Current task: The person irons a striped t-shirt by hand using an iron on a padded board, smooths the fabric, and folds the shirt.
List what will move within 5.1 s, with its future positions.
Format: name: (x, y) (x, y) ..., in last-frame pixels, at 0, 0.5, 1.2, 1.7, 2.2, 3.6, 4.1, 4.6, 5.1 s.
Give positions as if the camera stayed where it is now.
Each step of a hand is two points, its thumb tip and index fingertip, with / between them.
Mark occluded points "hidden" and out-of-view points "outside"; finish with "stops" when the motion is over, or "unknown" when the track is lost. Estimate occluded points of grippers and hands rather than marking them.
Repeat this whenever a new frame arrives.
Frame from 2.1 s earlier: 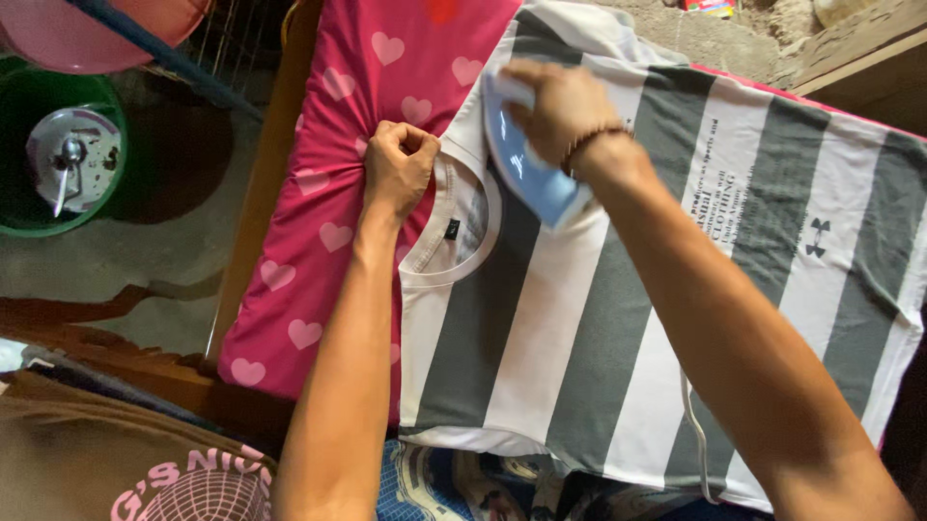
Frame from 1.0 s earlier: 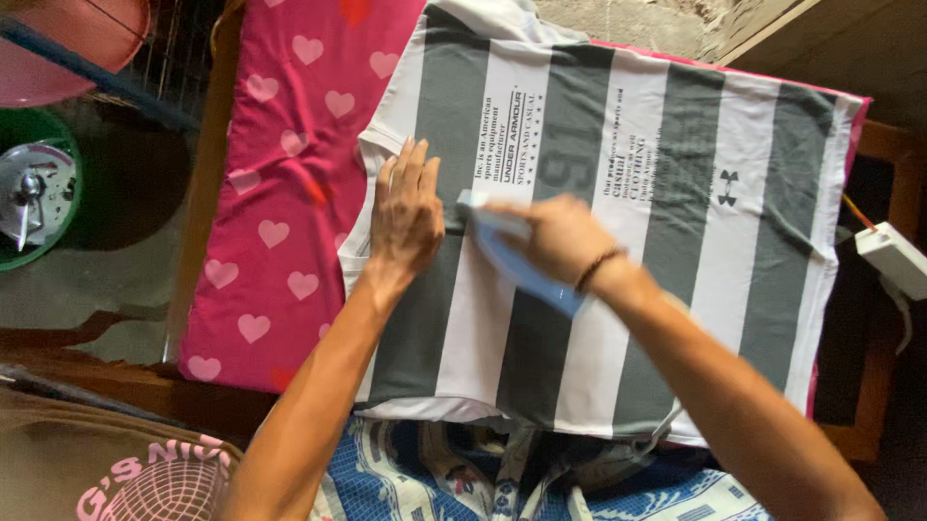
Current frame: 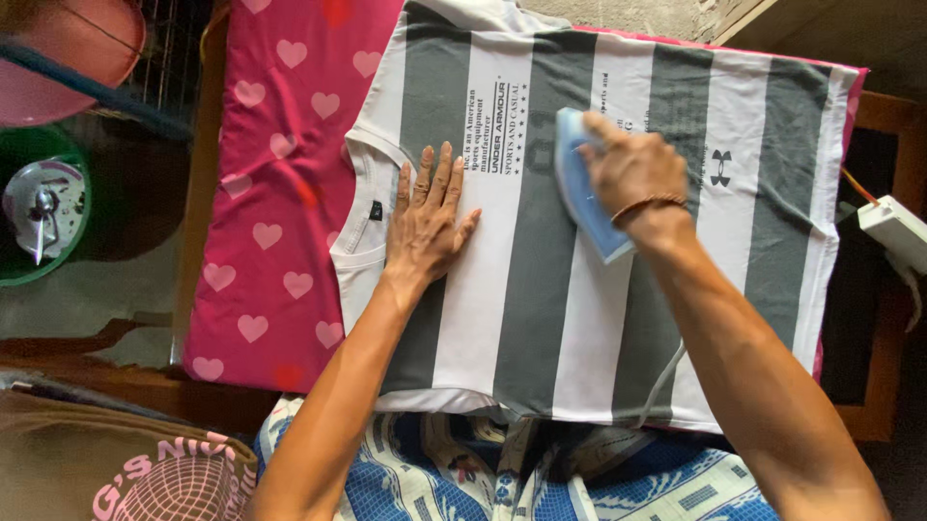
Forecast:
light blue and white iron: (595, 185) (592, 144) (537, 100) (473, 98) (441, 112) (655, 237) (525, 279) (715, 299) (814, 347)
left hand: (477, 211)/(456, 158) (508, 159)/(476, 103) (460, 141)/(425, 83) (427, 138)/(393, 87) (397, 124)/(373, 91) (465, 215)/(445, 172) (455, 212)/(440, 176) (552, 265)/(522, 214) (631, 313)/(617, 255)
right hand: (590, 146)/(589, 122) (576, 106)/(581, 77) (515, 53)/(521, 20) (446, 52)/(442, 17) (412, 74)/(405, 40) (633, 192)/(640, 152) (497, 244)/(483, 217) (708, 257)/(721, 222) (820, 311)/(842, 280)

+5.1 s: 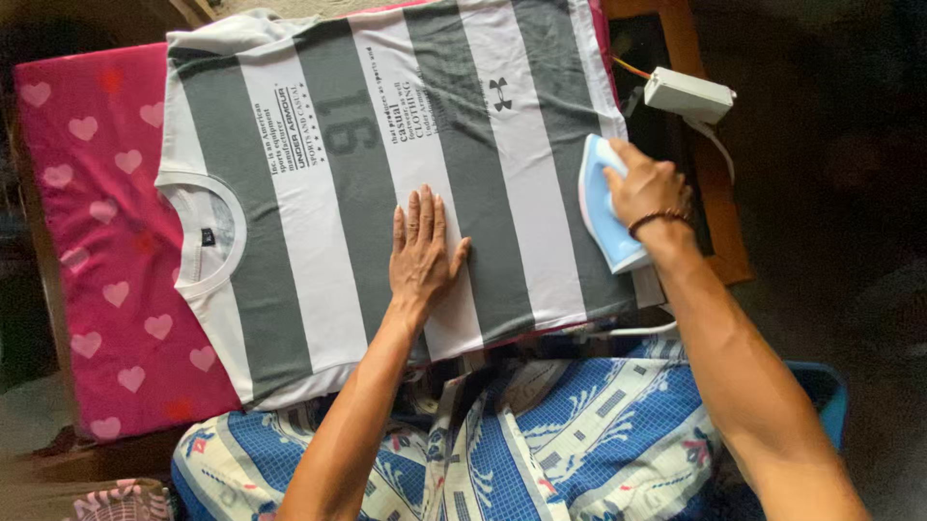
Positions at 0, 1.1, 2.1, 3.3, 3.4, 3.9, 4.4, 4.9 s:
light blue and white iron: (614, 205) (589, 286) (527, 149) (406, 77) (401, 106) (374, 76) (504, 81) (556, 143)
left hand: (467, 240)/(434, 196) (495, 282)/(467, 240) (401, 147)/(367, 114) (362, 127)/(329, 91) (362, 130)/(328, 92) (341, 118)/(323, 89) (400, 145)/(370, 109) (453, 166)/(427, 128)
right hand: (601, 173)/(609, 142) (576, 258)/(574, 239) (504, 122)/(506, 94) (376, 48)/(373, 17) (365, 81)/(359, 50) (338, 49)/(336, 17) (481, 44)/(484, 13) (540, 116)/(540, 88)

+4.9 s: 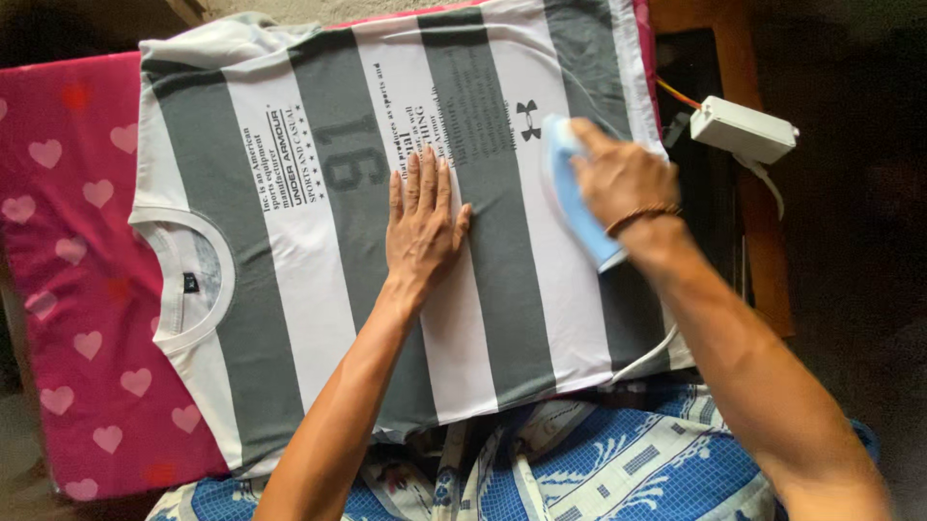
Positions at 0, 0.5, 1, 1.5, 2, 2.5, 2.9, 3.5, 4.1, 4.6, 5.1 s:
light blue and white iron: (589, 194) (635, 229) (601, 245) (615, 175) (443, 248) (356, 237) (286, 232) (393, 280) (607, 332) (657, 326) (612, 315)
left hand: (466, 208)/(438, 162) (556, 227)/(537, 178) (523, 225)/(505, 179) (444, 208)/(412, 165) (383, 221)/(352, 181) (255, 243)/(209, 211) (239, 272)/(202, 236) (337, 319)/(312, 280) (494, 355)/(479, 309) (504, 353)/(490, 307) (495, 324)/(474, 278)
right hand: (574, 162)/(575, 127) (625, 199)/(629, 161) (586, 221)/(580, 185) (597, 132)/(603, 90) (418, 228)/(401, 194) (326, 223)/(308, 187) (241, 213)/(221, 177) (360, 259)/(345, 224) (592, 301)/(596, 260) (643, 292)/(650, 251) (603, 278)/(607, 272)

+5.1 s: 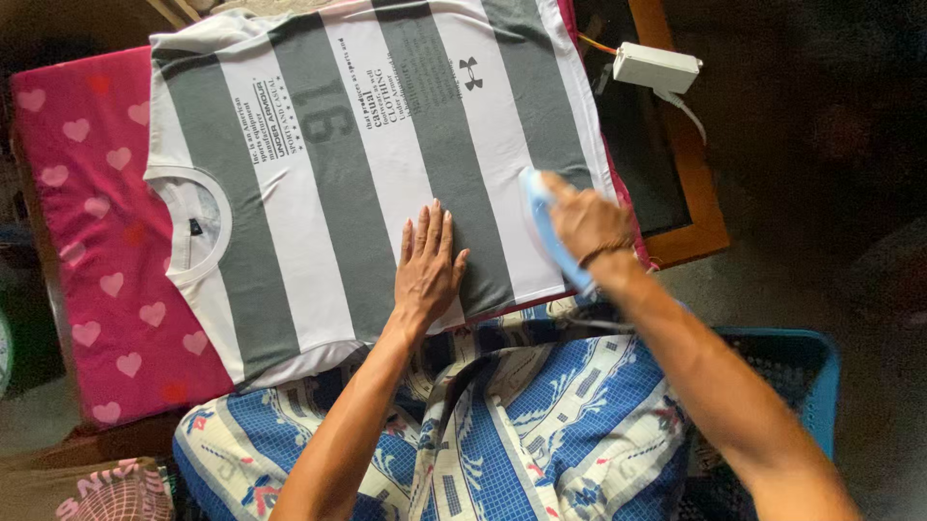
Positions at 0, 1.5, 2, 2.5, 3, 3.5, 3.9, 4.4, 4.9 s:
light blue and white iron: (566, 234) (520, 37) (548, 38) (465, 56) (417, 71) (380, 74) (364, 79) (329, 77) (286, 115)
left hand: (466, 253)/(445, 214) (458, 103)/(430, 67) (457, 104)/(429, 67) (386, 84)/(349, 51) (381, 86)/(338, 51) (319, 78)/(285, 46) (286, 122)/(251, 92) (260, 139)/(225, 112) (223, 172)/(198, 147)
right hand: (553, 200)/(560, 199) (501, 1)/outside (533, 7)/outside (442, 29)/(439, 1) (392, 49)/(387, 21) (352, 54)/(349, 29) (329, 56)/(324, 26) (293, 50)/(288, 20) (250, 92)/(242, 64)

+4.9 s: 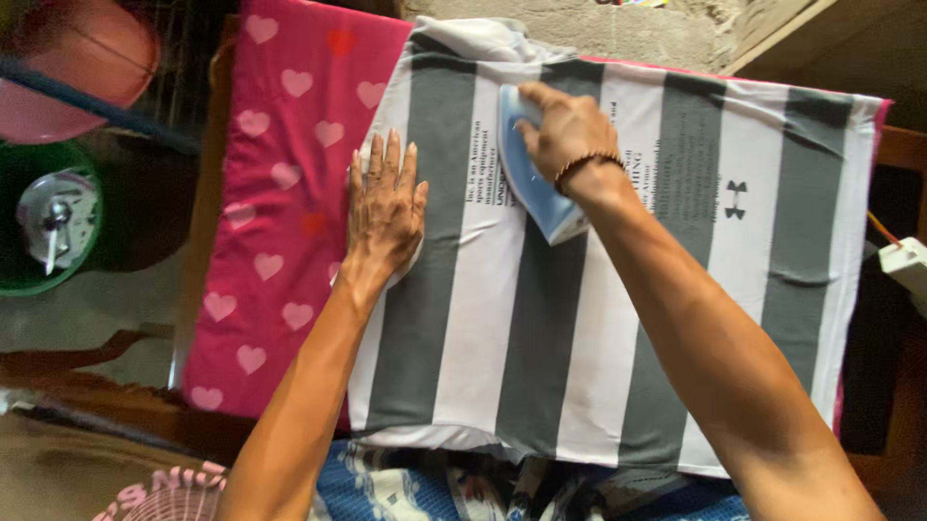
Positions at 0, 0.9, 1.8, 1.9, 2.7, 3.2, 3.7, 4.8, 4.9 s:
light blue and white iron: (542, 165) (478, 298) (837, 334) (851, 341) (741, 408) (864, 353) (812, 219) (846, 249) (877, 281)
left hand: (426, 185)/(410, 144) (404, 211)/(385, 175) (668, 314)/(669, 259) (680, 325)/(682, 269) (664, 343)/(663, 297) (679, 305)/(672, 253) (711, 222)/(704, 168) (728, 211)/(726, 163) (736, 232)/(738, 181)
right hand: (519, 126)/(523, 86) (440, 264)/(430, 238) (852, 300)/(874, 265) (864, 304)/(887, 269) (729, 388)/(726, 348) (873, 315)/(892, 278) (820, 181)/(837, 149) (853, 209)/(870, 175) (882, 237)/(909, 201)

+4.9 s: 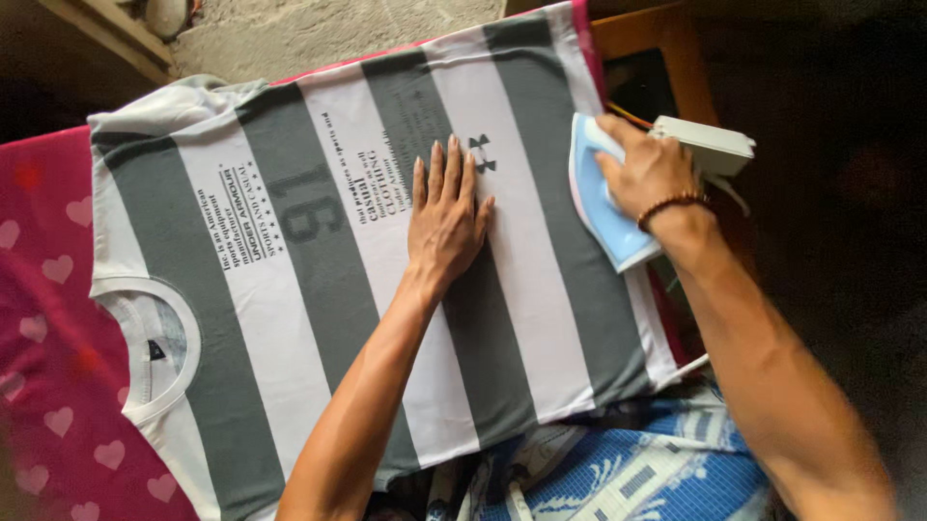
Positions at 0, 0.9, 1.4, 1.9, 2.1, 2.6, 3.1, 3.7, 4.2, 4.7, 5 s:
light blue and white iron: (614, 194) (739, 251) (702, 241) (723, 256) stops
gray and white striped t-shirt: (380, 266) (380, 266) (380, 266) (380, 266) (380, 266) (398, 272) (381, 267) (364, 237) (408, 345) (387, 250) (409, 254)
left hand: (489, 199)/(465, 152) (670, 338)/(662, 285) (639, 339)/(626, 285) (466, 494)/(451, 391) (402, 510)/(392, 421) (367, 491)/(361, 472) (359, 487)/(322, 468) (186, 447)/(183, 431) outside (180, 248)/(169, 241) (235, 276)/(209, 252)
right hand: (593, 154)/(600, 110) (737, 269)/(771, 248) (692, 265)/(754, 250) (517, 458)/(535, 404) (512, 456)/(524, 406) (517, 440)/(522, 400) (551, 362)/(548, 359) (513, 331)/(506, 329) (557, 398)/(549, 351) (533, 189)/(549, 177) (511, 239)/(516, 205)

